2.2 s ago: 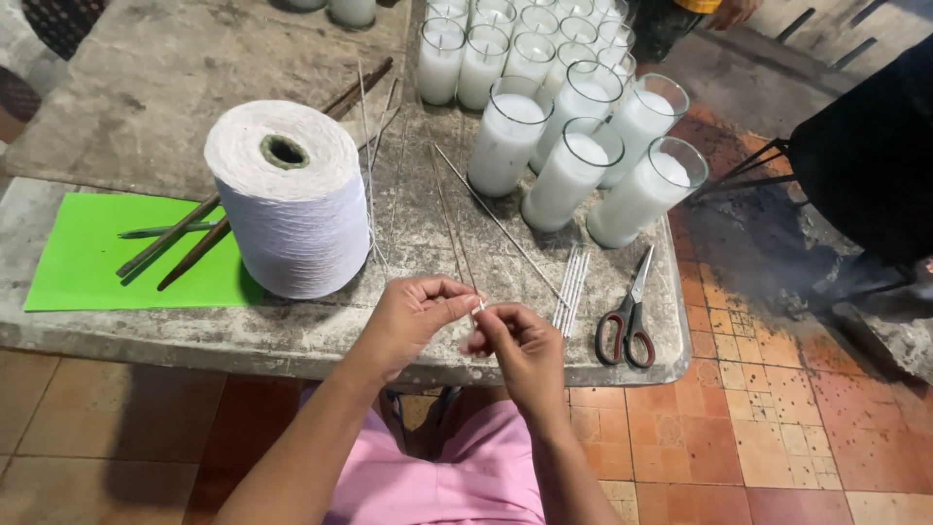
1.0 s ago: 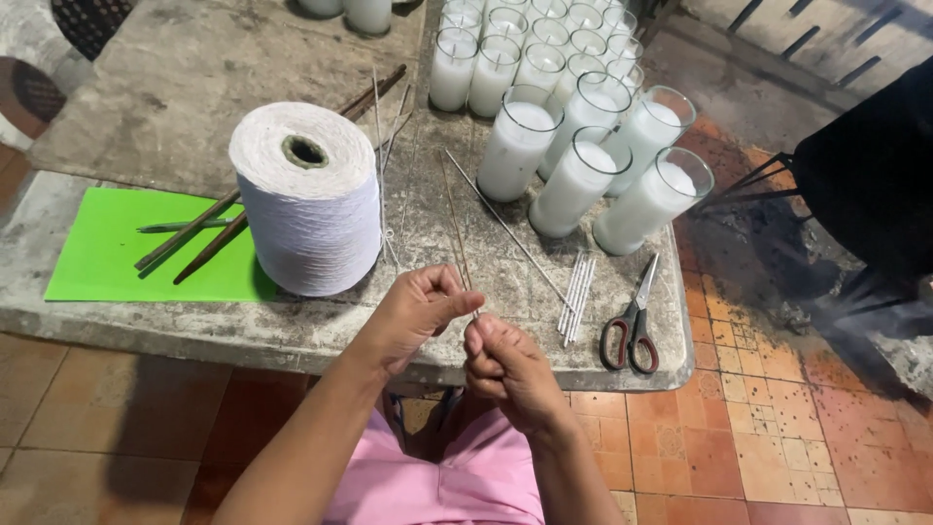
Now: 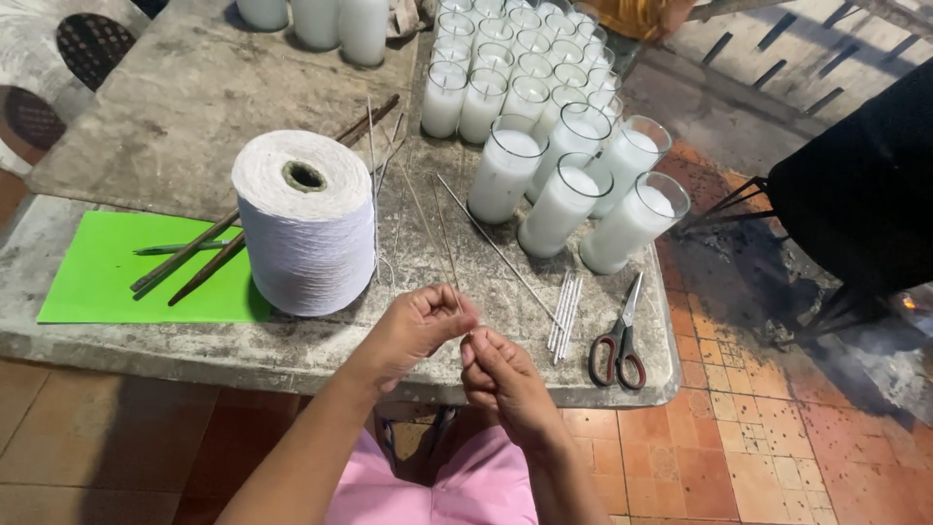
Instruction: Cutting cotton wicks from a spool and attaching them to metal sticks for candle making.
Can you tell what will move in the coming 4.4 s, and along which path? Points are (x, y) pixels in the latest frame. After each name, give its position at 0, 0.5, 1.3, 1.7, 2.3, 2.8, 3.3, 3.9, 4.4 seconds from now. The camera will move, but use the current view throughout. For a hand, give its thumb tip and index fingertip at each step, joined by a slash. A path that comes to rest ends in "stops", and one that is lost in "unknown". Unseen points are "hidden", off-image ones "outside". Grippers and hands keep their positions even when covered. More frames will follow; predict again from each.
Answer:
thin metal wick stick: (456, 295) (467, 308) (467, 310) (468, 300) (473, 303) (475, 306) (471, 297) (471, 308) (517, 271)
white cotton wick thread: (469, 327) (474, 329) (475, 332) (475, 322) (477, 324) (479, 322) (481, 325) (478, 324) (423, 294)
left hand: (477, 320)/(473, 316) (470, 321)/(481, 318) (483, 319)/(473, 319) (482, 315)/(482, 309) (483, 312)/(481, 306) (480, 321)/(478, 317) (478, 317)/(475, 315) (481, 318)/(475, 321) (520, 276)/(512, 277)
right hand: (478, 339)/(469, 362) (489, 337)/(481, 365) (467, 349)/(470, 351) (488, 333)/(468, 348) (488, 329)/(472, 344) (483, 335)/(481, 333) (473, 339)/(483, 329) (478, 334)/(480, 344) (514, 287)/(520, 284)

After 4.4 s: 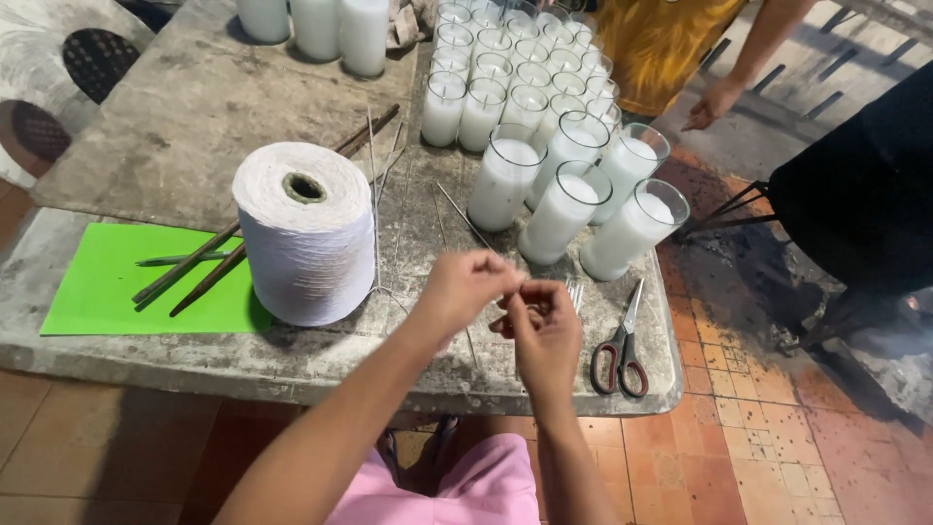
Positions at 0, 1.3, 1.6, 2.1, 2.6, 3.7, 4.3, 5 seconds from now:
thin metal wick stick: (516, 280) (457, 313) (467, 324) (467, 325) (465, 303) (464, 310) (464, 307) (458, 304)
white cotton wick thread: (423, 303) (466, 335) (464, 329) (465, 334) (470, 325) (468, 333) (471, 342) (467, 332)
left hand: (519, 285)/(511, 286) (471, 327)/(470, 326) (471, 341)/(477, 321) (472, 336)/(471, 324) (467, 325)/(469, 320) (476, 322)/(476, 316) (477, 326)/(473, 324) (470, 317)/(463, 318)
right hand: (513, 296)/(519, 293) (475, 336)/(462, 353) (479, 350)/(468, 367) (482, 345)/(468, 361) (478, 342)/(483, 345) (482, 340)/(472, 352) (482, 340)/(462, 348) (465, 350)/(475, 348)

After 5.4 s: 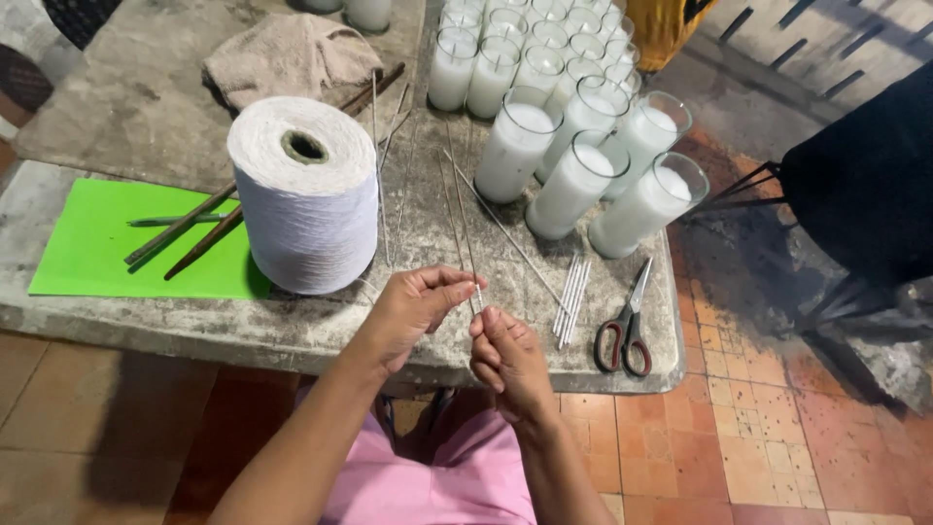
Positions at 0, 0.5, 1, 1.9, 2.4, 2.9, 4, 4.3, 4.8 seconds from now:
thin metal wick stick: (474, 274) (473, 280) (480, 257) (476, 265) (478, 271) (476, 282) (463, 300) (446, 290) (505, 290)
white cotton wick thread: (477, 293) (476, 296) (480, 286) (477, 291) (481, 304) (478, 312) (468, 321) (450, 312) (428, 253)
left hand: (476, 288)/(480, 284) (474, 295)/(477, 291) (486, 276)/(487, 269) (483, 285)/(483, 277) (486, 288)/(486, 281) (486, 297)/(485, 293) (477, 306)/(470, 309) (457, 299)/(461, 300) (376, 255)/(384, 262)
right hand: (492, 308)/(472, 330) (481, 306)/(483, 315) (493, 292)/(488, 291) (480, 301)/(485, 304) (502, 303)/(481, 319) (494, 311)/(478, 331) (479, 324)/(471, 353) (466, 319)/(454, 342) (524, 237)/(511, 226)

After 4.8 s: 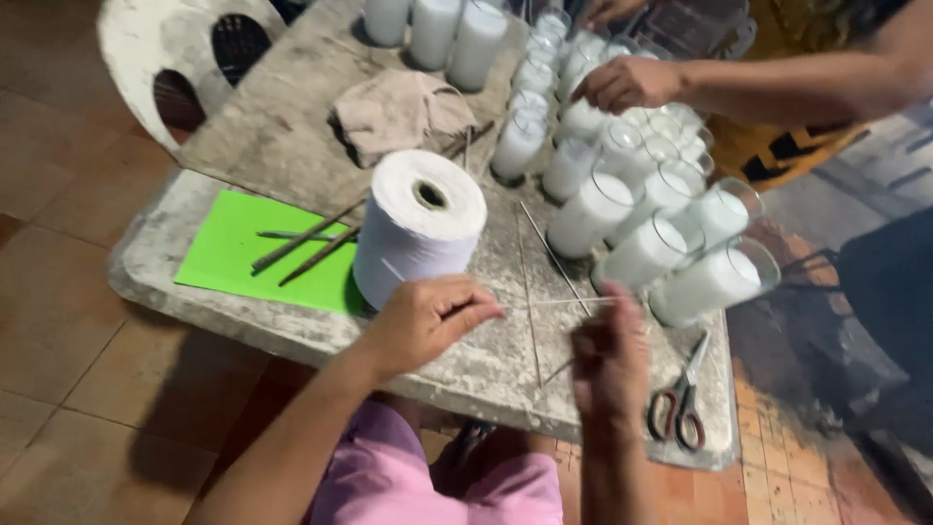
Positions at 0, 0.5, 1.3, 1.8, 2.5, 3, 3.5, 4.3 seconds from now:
thin metal wick stick: (590, 347) (617, 331) (657, 306) (567, 278) (567, 335) (616, 326) (556, 326) (547, 346)
white cotton wick thread: (532, 305) (578, 222) (588, 238) (508, 268) (540, 341) (534, 351) (464, 364) (520, 346)
left hand: (498, 302)/(499, 308) (485, 158)/(499, 177) (614, 213)/(605, 239) (516, 294)/(539, 266) (566, 343)/(573, 337) (497, 356)/(505, 357) (577, 366)/(563, 306) (556, 350)/(551, 340)
right hand: (615, 302)/(603, 291) (579, 123)/(582, 117) (660, 302)/(639, 293) (560, 303)/(564, 302) (568, 358)/(577, 365) (615, 333)/(611, 323) (569, 344)/(571, 333) (549, 356)/(545, 361)

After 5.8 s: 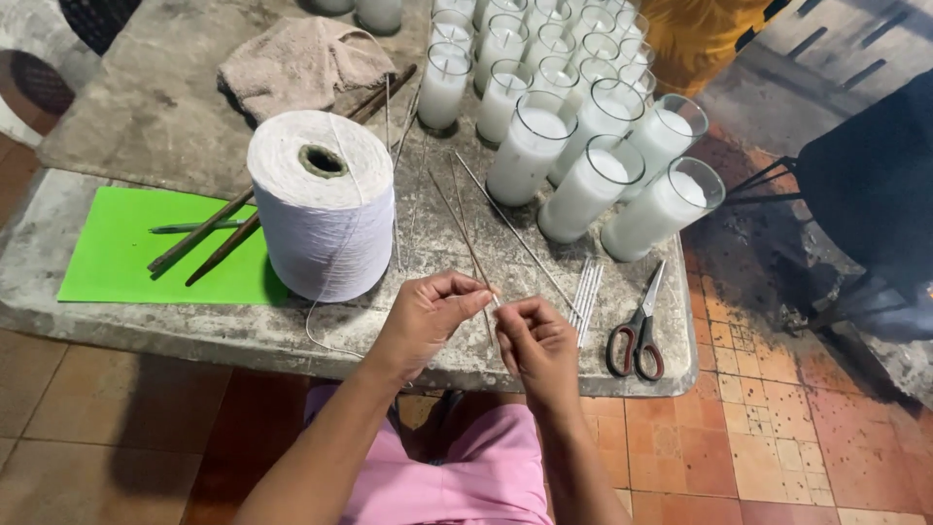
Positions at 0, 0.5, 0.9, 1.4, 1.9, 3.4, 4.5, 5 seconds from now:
thin metal wick stick: (490, 289) (489, 297) (483, 305) (476, 319) (484, 310) (488, 311) (483, 321) (480, 325)
white cotton wick thread: (475, 298) (477, 304) (481, 315) (476, 327) (477, 309) (480, 310) (481, 318) (476, 323)
left hand: (493, 295)/(491, 290) (491, 305)/(492, 302) (493, 308)/(490, 310) (488, 312)/(485, 310) (477, 306)/(478, 298) (487, 300)/(488, 296) (484, 311)/(480, 308) (491, 317)/(481, 317)
right hand: (502, 311)/(500, 317) (502, 315)/(490, 325) (497, 319)/(489, 352) (489, 329)/(486, 364) (492, 322)/(485, 338) (496, 315)/(481, 332) (491, 319)/(479, 335) (488, 326)/(485, 354)

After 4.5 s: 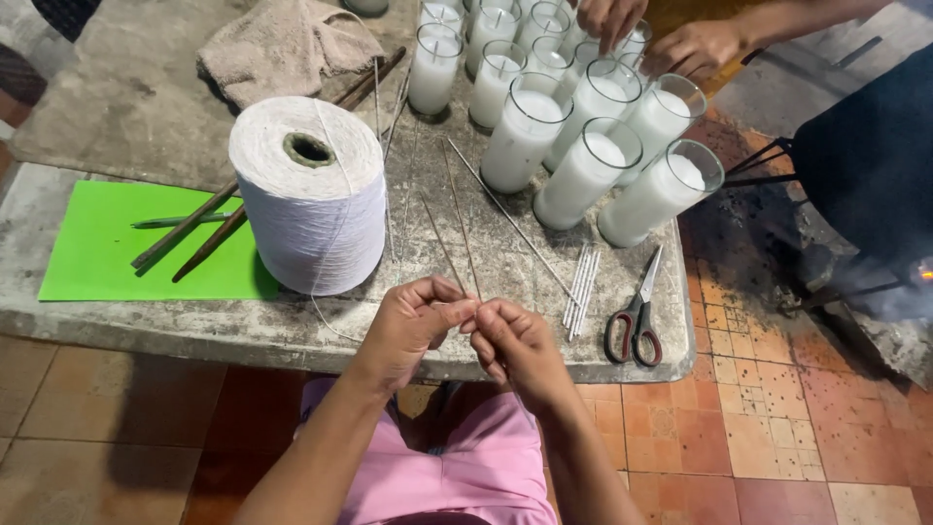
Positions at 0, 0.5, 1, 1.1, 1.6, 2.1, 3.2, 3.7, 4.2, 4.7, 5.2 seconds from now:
thin metal wick stick: (475, 311) (472, 315) (478, 320) (474, 324) (470, 323) (474, 325) (487, 313) (490, 311) stops
white cotton wick thread: (472, 308) (467, 314) (471, 314) (470, 318) (466, 319) (454, 302) (469, 304) stops
right hand: (483, 309)/(471, 326) (480, 316)/(478, 345) (485, 317)/(483, 350) (481, 318)/(479, 353) (480, 324)/(475, 358) (484, 325)/(482, 359) (486, 314)/(487, 312) stops

